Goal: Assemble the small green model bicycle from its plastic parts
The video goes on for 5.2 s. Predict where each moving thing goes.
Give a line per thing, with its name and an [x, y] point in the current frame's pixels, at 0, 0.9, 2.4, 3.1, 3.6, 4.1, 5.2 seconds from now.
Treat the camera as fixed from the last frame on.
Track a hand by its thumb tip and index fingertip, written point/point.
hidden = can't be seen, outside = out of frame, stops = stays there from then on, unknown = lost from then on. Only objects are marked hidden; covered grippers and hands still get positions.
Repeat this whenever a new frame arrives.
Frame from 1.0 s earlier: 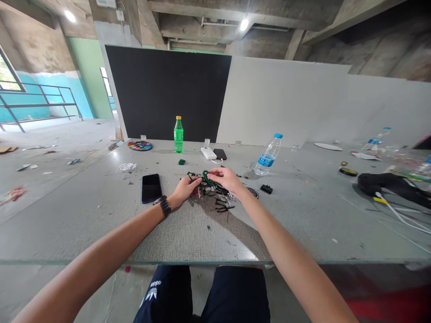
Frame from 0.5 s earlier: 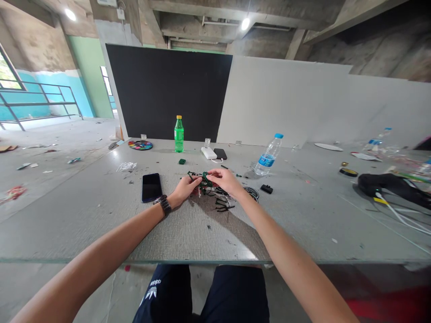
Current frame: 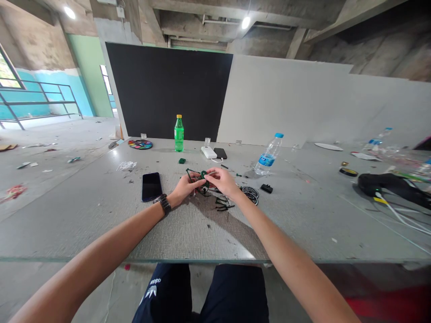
right hand: [204, 177]/[206, 175] [202, 180]/[203, 177] [219, 179]/[218, 182] [229, 177]/[228, 179] [234, 195]/[234, 192] [215, 175]/[214, 174] [211, 178]/[202, 176]

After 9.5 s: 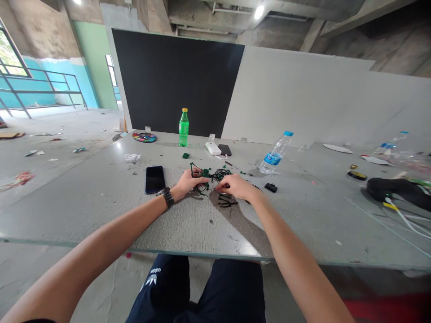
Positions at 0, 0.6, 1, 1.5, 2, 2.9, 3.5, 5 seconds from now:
small dark screwdriver: [228, 163] [228, 163] [228, 163] [228, 163] [228, 163] [228, 163] [225, 163] [215, 165]
right hand: [219, 191]/[214, 193] [220, 190]/[214, 193] [217, 185]/[212, 187] [214, 172]/[207, 173] [215, 174]/[207, 175] [211, 172]/[208, 174] [211, 168]/[208, 166] [205, 161]/[203, 158]

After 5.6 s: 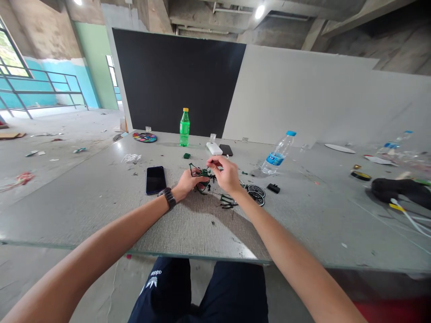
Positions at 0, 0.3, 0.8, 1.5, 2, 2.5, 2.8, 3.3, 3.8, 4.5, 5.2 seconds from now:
small dark screwdriver: [218, 167] [218, 167] [218, 167] [218, 168] [219, 167] [215, 169] [215, 169] [221, 164] [230, 164] stops
left hand: [210, 178]/[205, 176] [210, 178]/[205, 177] [210, 176]/[205, 176] [210, 175]/[205, 176] [210, 174]/[204, 173] [206, 167]/[205, 173] [209, 171]/[206, 172] stops
right hand: [209, 163]/[207, 163] [207, 163]/[207, 164] [211, 164]/[207, 163] [208, 165]/[210, 166] [211, 162]/[212, 163] [207, 171]/[209, 169] [209, 169]/[208, 169] [216, 164]/[215, 161] [225, 165]/[225, 166] [222, 186]/[225, 183] [205, 182]/[209, 184]

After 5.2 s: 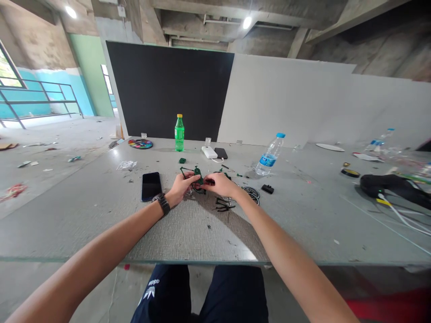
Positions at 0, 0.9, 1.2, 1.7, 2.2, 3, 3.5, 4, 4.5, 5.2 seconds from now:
left hand: [202, 175]/[198, 178] [199, 170]/[199, 176] [200, 171]/[201, 176] [200, 172]/[202, 180] [201, 173]/[201, 175] [206, 179]/[205, 179] [202, 179]/[203, 173] stops
right hand: [200, 186]/[204, 188] [205, 174]/[203, 171] [207, 172]/[202, 171] [202, 176]/[204, 173] [205, 174]/[205, 170] [206, 169]/[209, 169] [205, 171]/[204, 171] [204, 172]/[203, 174] [204, 175]/[201, 175] [206, 173]/[203, 175]

